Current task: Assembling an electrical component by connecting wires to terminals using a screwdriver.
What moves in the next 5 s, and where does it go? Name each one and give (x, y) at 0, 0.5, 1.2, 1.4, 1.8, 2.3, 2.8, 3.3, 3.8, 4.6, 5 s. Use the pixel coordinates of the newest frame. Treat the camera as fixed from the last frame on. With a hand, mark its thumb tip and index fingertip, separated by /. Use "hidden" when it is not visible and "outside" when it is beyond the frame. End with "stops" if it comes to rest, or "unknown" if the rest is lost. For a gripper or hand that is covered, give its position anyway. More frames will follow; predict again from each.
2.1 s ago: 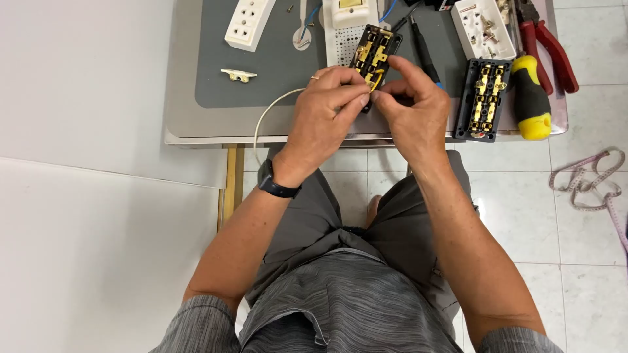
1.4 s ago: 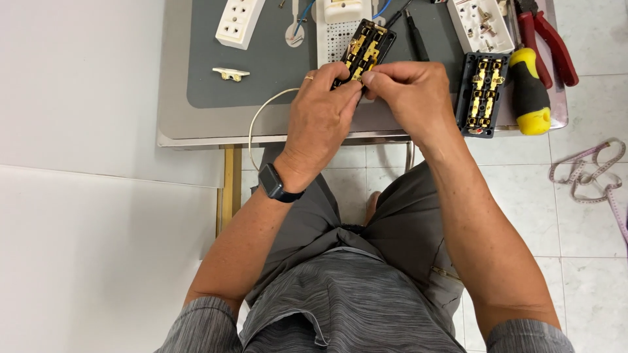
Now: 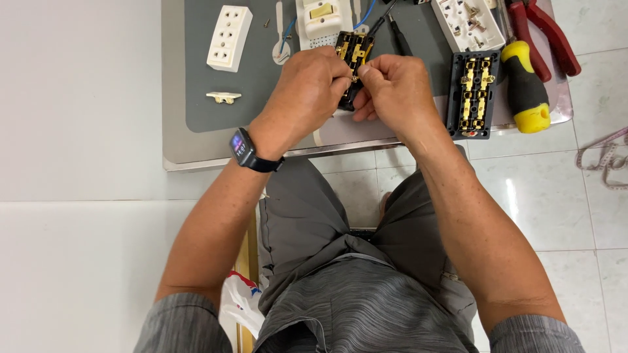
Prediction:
short yellow wire: (367, 54) (368, 52) (368, 56) (369, 54) (370, 57) (371, 57) (374, 57) (374, 58) (377, 65) (377, 65) (370, 76)
small black screwdriver: (379, 24) (379, 24) (379, 24) (379, 24) (379, 24) (379, 24) (379, 24) (379, 24) (384, 20) (396, 53) (402, 70)
left hand: (343, 80)/(343, 87) (348, 74)/(351, 74) (344, 76)/(339, 81) (340, 76)/(341, 82) (343, 75)/(349, 74) (348, 80)/(352, 84) (351, 82)/(360, 80) (354, 72)/(358, 71) (337, 73)/(338, 47) (347, 92)/(342, 63) (353, 90)/(358, 81)
right hand: (363, 71)/(356, 86) (367, 69)/(360, 86) (365, 72)/(358, 86) (363, 71)/(360, 89) (366, 76)/(361, 89) (368, 77)/(361, 91) (370, 73)/(364, 94) (379, 67)/(369, 85) (410, 15)/(397, 9) unknown

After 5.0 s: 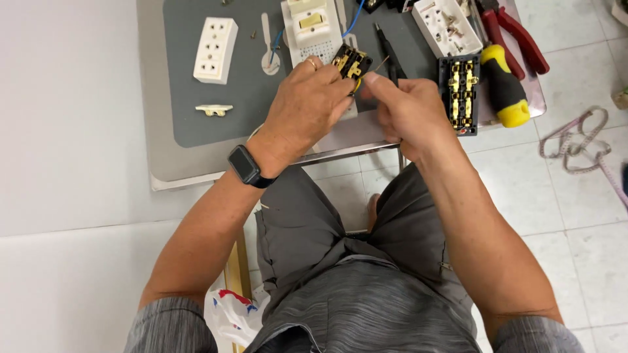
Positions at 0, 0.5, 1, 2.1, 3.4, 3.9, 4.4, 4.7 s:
black socket block with brass terminals: (348, 69) (348, 67) (360, 71) (359, 78) (355, 72) (349, 70) (350, 79) (352, 79)
small black screwdriver: (392, 75) (380, 72) (383, 74) (380, 76) (383, 71) (387, 69) (396, 80) (381, 107)
left hand: (346, 96)/(351, 88) (348, 93)/(338, 117) (352, 89)/(351, 95) (355, 103)/(342, 100) (355, 101)/(347, 122) (353, 96)/(351, 89) (344, 109)/(337, 123) (343, 106)/(337, 115)
right hand: (373, 78)/(366, 99) (354, 81)/(357, 91) (356, 81)/(364, 94) (359, 85)/(361, 98) (364, 81)/(364, 93) (366, 75)/(364, 85) (369, 86)/(371, 96) (365, 106)/(359, 87)

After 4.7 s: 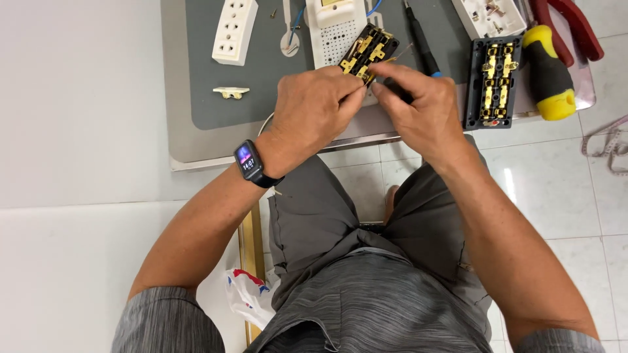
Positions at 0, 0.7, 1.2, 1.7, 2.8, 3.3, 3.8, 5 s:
short yellow wire: (380, 67) (386, 67) (390, 63) (390, 58) stops
small black screwdriver: (397, 90) (396, 91) (396, 94) (395, 91) (318, 64) (337, 73) (342, 82) (334, 65)
left hand: (354, 87)/(347, 97) (359, 83)/(359, 91) (359, 81)/(351, 83) (353, 79)/(359, 60) (326, 64)/(326, 51) (347, 78)/(343, 59) (349, 82)/(354, 69) (348, 69)/(349, 57)
right hand: (379, 88)/(374, 66) (382, 91)/(379, 81) (385, 89)/(378, 78) (388, 93)/(378, 75) (380, 82)/(374, 73) (377, 80)/(373, 69) (377, 75)/(369, 71) (377, 80)/(369, 71)

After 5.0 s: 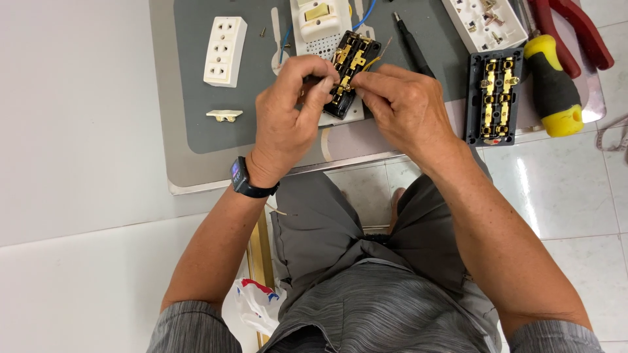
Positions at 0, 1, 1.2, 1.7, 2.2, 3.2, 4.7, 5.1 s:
black socket block with brass terminals: (349, 74) (353, 71) (352, 67) (352, 70) (346, 79) (346, 79) (330, 84) (327, 87)
short yellow wire: (373, 63) (375, 62) (376, 63) (358, 88) (356, 92) (356, 91) (368, 76) (366, 74)
small black screwdriver: (316, 80) (323, 86) (336, 99) (324, 105) (284, 73) (308, 97) (300, 96) (290, 114)
left hand: (331, 82)/(330, 72) (332, 89)/(337, 74) (347, 102)/(349, 79) (343, 106)/(345, 80) (304, 82)/(306, 59) (323, 101)/(321, 77) (313, 103)/(308, 83) (309, 110)/(304, 98)
right hand: (365, 89)/(355, 80) (365, 88)/(356, 80) (363, 86)/(350, 83) (360, 93)/(358, 81) (357, 96)/(357, 89) (357, 95)/(357, 96) (349, 97)/(347, 98) (344, 95)/(345, 98)

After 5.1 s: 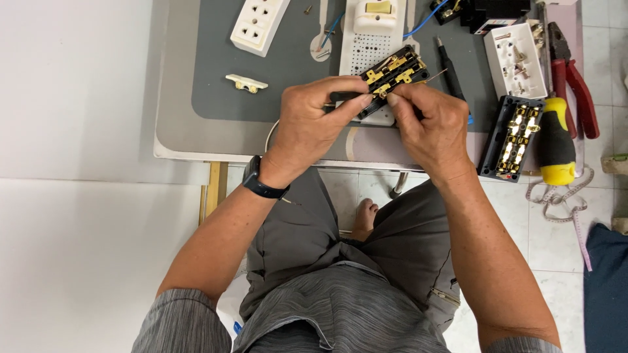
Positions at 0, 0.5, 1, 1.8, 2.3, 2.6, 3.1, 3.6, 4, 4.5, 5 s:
black socket block with brass terminals: (389, 80) (389, 78) (390, 74) (389, 71) (391, 70) (394, 70) (396, 67) (399, 71) (399, 72) (404, 69) (397, 67)
short yellow wire: (425, 80) (428, 82) (429, 76) (429, 74) (433, 68) (439, 64) (435, 61) (429, 62) (426, 63) (419, 61) (406, 60)
small black screwdriver: (346, 96) (360, 114) (346, 94) (350, 90) (354, 80) (359, 76) (366, 62) (372, 62) (376, 58) (376, 51) (373, 50)
left hand: (368, 98)/(373, 84) (379, 105)/(387, 92) (366, 94)/(369, 82) (368, 89)/(374, 80) (370, 85)/(380, 78) (375, 86)/(379, 81) (382, 76)/(387, 73) (387, 79)/(394, 74) (389, 77)/(397, 75) (388, 68)/(390, 69) (386, 67)/(389, 67)
right hand: (393, 93)/(392, 96) (394, 91)/(393, 95) (397, 85)/(394, 91) (397, 81)/(395, 90) (401, 78)/(395, 87) (397, 81)/(393, 92) (407, 82)/(401, 77) (405, 80)/(401, 75) (405, 80)/(401, 78) (430, 71)/(440, 54) (415, 71)/(410, 59)

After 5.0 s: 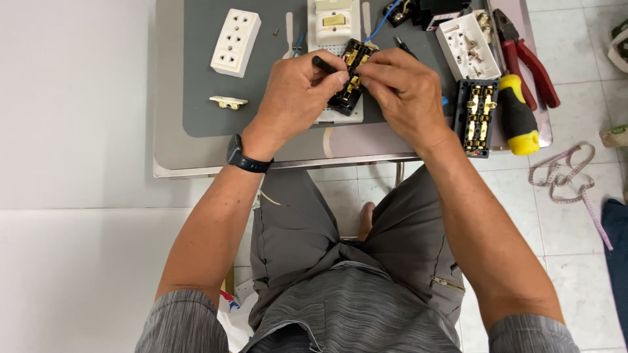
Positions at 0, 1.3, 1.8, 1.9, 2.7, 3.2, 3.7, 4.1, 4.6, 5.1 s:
short yellow wire: (360, 71) (362, 74) (364, 74) (363, 76) (360, 77) (361, 73) (367, 71) (369, 70) stops
small black screwdriver: (327, 67) (319, 62) (349, 90) (347, 91) (341, 76) (347, 72) (343, 75) (347, 80) (353, 74) (363, 73)
left hand: (341, 78)/(344, 77) (335, 72)/(341, 72) (350, 94)/(360, 82) (347, 89)/(361, 85) (338, 85)/(332, 85) (343, 82)/(334, 85) (349, 81)/(348, 81) (353, 86)/(356, 78) (354, 81)/(351, 78) (352, 80)/(348, 81)
right hand: (368, 78)/(361, 69) (366, 92)/(362, 83) (364, 92)/(361, 84) (362, 94)/(360, 85) (364, 92)/(361, 86) (368, 86)/(370, 85) (372, 82)/(370, 91) (370, 81)/(369, 88) (374, 77)/(372, 84) (372, 80)/(365, 80)

